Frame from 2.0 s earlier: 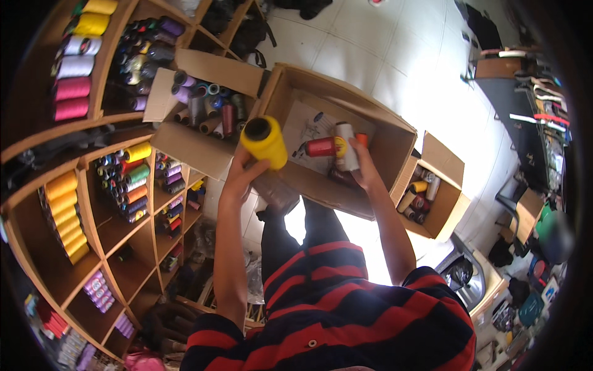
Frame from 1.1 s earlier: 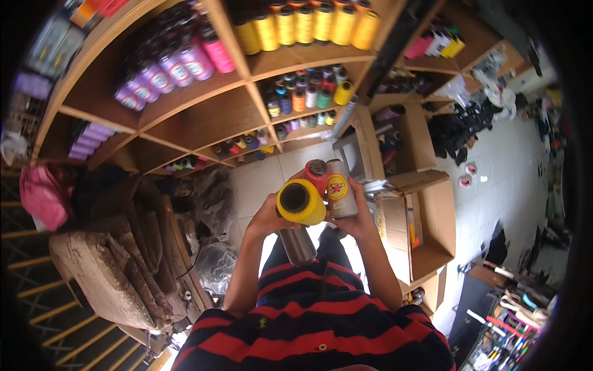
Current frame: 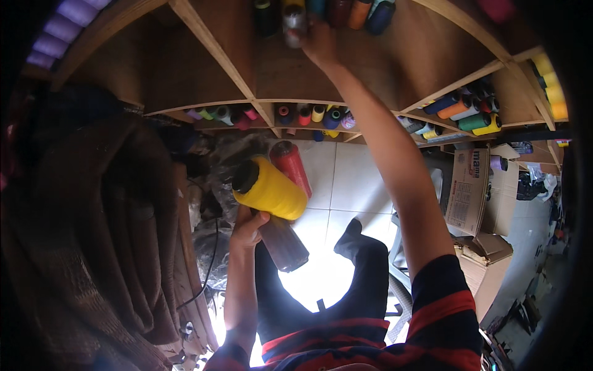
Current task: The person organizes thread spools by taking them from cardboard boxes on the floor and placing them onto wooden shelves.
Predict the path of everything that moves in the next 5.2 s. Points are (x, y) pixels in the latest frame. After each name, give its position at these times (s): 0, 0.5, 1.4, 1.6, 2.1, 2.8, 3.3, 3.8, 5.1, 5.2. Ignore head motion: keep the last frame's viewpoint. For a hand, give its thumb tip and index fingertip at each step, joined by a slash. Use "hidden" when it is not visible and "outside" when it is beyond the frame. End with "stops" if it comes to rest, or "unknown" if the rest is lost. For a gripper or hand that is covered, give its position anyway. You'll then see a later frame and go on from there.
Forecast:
large yellow thread spool: (270, 188) (247, 187) (235, 203) (239, 195) (274, 121) (294, 84) (255, 102) (271, 71) (331, 23) (334, 21)
red thread spool: (291, 168) (274, 169) (267, 182) (270, 175) (310, 124) (332, 51) (302, 18) (311, 14) stops
grey thread spool with yellow label: (295, 23) (280, 19) (277, 15) (282, 18) stops
brown thread spool in plastic wrap: (283, 243) (271, 250) (265, 265) (268, 260) (287, 197) (318, 159) (276, 167) (299, 130) (328, 131) (333, 125)
left hand: (262, 215)/(266, 179) (256, 226)/(265, 191) (251, 237)/(260, 194) (254, 232)/(261, 188) (255, 155)/(274, 129) (280, 111)/(289, 101) (259, 129)/(269, 117) (263, 101)/(279, 94) (304, 121)/(301, 116) (307, 115)/(303, 111)
right hand: (286, 29)/(299, 18) (282, 19)/(290, 6) (269, 23)/outside (283, 18)/outside (311, 145)/(302, 109) (320, 59)/(332, 38) (295, 20)/(313, 7) (299, 87)/(297, 76) (325, 24)/(344, 8) (328, 24)/(345, 7)

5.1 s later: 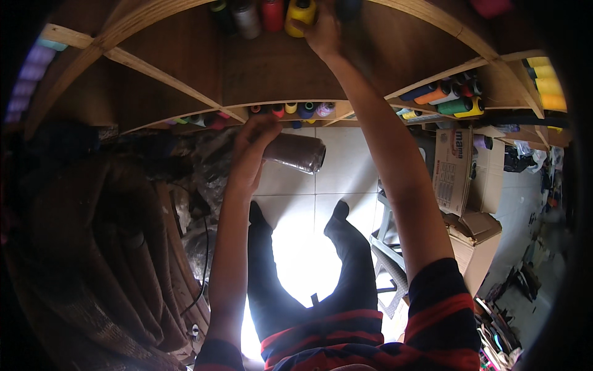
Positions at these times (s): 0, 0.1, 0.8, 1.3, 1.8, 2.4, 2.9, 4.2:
large yellow thread spool: (299, 17) (303, 16) (311, 17) (311, 17) (311, 17) (311, 17) (311, 17) (311, 57)
brown thread spool in plastic wrap: (295, 152) (300, 147) (360, 33) (333, 16) (330, 17) (330, 17) (330, 17) (302, 19)
left hand: (278, 126)/(275, 119) (280, 120)/(277, 114) (308, 80)/(295, 61) (308, 108)/(300, 79) (289, 112)/(283, 84) (299, 180)/(297, 166) (267, 102)/(269, 95) (307, 58)/(296, 39)
right hand: (295, 16)/outside (298, 17)/outside (324, 45)/(342, 30) (317, 24)/(338, 10) (302, 34)/(322, 15) (180, 49)/(192, 32) (291, 83)/(288, 76) (296, 9)/outside

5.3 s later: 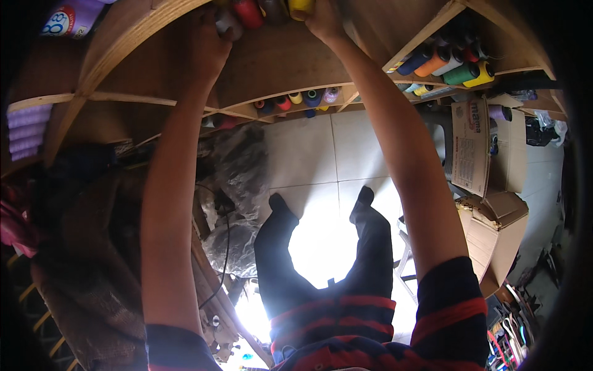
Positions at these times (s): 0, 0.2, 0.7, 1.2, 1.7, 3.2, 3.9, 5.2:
red thread spool: (247, 13) (247, 13) (223, 29) (217, 31) (222, 28) (288, 37) stops
grey thread spool with yellow label: (228, 23) (229, 30) (226, 63) (231, 64) (228, 61) (244, 46) stops
left hand: (231, 27)/(221, 9) (241, 36)/(227, 23) (250, 65)/(226, 52) (249, 65)/(226, 53) (242, 57)/(224, 44) (237, 11)/outside (248, 73)/(237, 59) (229, 18)/(218, 8)
right hand: (299, 3)/outside outside (219, 5)/(223, 7) (219, 10)/(228, 14) (220, 18)/(228, 22) outside outside outside

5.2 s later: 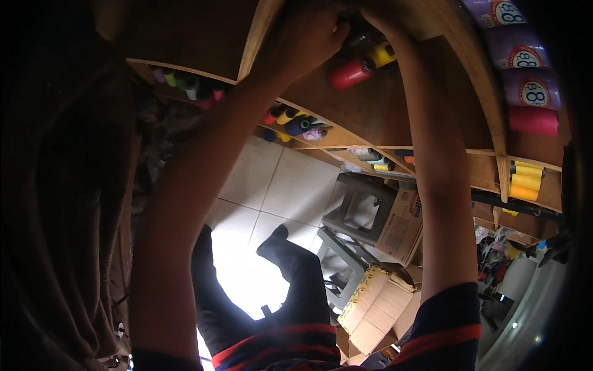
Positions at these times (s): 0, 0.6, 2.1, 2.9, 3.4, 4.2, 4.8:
slim yellow thread spool: (332, 38) (332, 38) (332, 38) (332, 38) (327, 35) (405, 38) (391, 44)
left hand: (340, 23)/(338, 8) (365, 8)/(368, 0) (358, 21)/(367, 2) (347, 21)/(339, 6) (339, 19)/(332, 2) (342, 15)/(340, 1) (322, 25)/(305, 22)
right hand: (358, 1)/outside (386, 22)/(394, 10) (394, 30)/(407, 20) (381, 25)/(394, 13) (377, 23)/(392, 10) (400, 32)/(420, 23) (382, 43)/(399, 35)

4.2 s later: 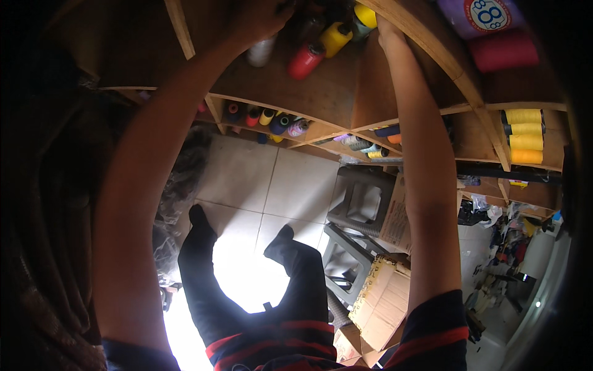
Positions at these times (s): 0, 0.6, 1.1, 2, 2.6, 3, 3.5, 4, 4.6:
grey thread spool with yellow label: (260, 51) (260, 51) (274, 36) (270, 47) stops
slim yellow thread spool: (365, 17) (355, 26) (360, 28) (351, 19) stops
teal thread spool: hidden (265, 7) (276, 8) (265, 8) (265, 8) (265, 8) (265, 8) hidden hidden
left hand: (289, 8)/outside (275, 23)/(261, 24) (287, 45)/(272, 20) (269, 69)/(251, 48) stops
right hand: (362, 13)/outside (350, 28)/(365, 17) (360, 28)/(369, 16) outside outside (288, 1)/outside (310, 16)/outside (280, 9)/outside (333, 29)/(343, 16)

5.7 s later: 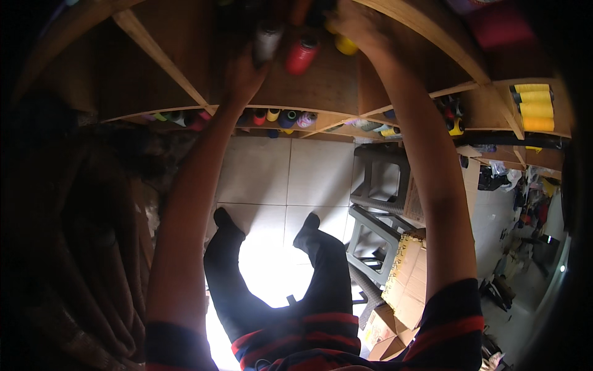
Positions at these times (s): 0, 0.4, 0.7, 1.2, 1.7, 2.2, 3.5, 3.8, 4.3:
large yellow thread spool: (347, 43) (357, 33) (357, 33) (357, 33) (357, 33) (357, 33) hidden hidden hidden
red thread spool: (301, 55) (301, 55) (301, 55) (301, 55) (308, 35) (304, 24) (304, 24) (304, 24) hidden
grey thread spool with yellow label: (267, 42) (270, 31) (274, 20) (276, 21) (276, 21) (276, 21) hidden hidden hidden
left hand: (267, 61)/(252, 42) (273, 52)/(260, 38) (271, 65)/(263, 53) (281, 69)/(275, 51) (283, 69)/(275, 52) (288, 70)/(281, 48) (429, 281)/(410, 292) (449, 297)/(437, 307) (432, 285)/(426, 286)
right hand: (321, 5)/(325, 7) (276, 21)/(280, 3) (276, 10)/outside (314, 36)/(315, 26) (301, 46)/(309, 31) (295, 34)/(307, 24) (405, 342)/(406, 335) (403, 348)/(402, 341) (417, 320)/(416, 316)

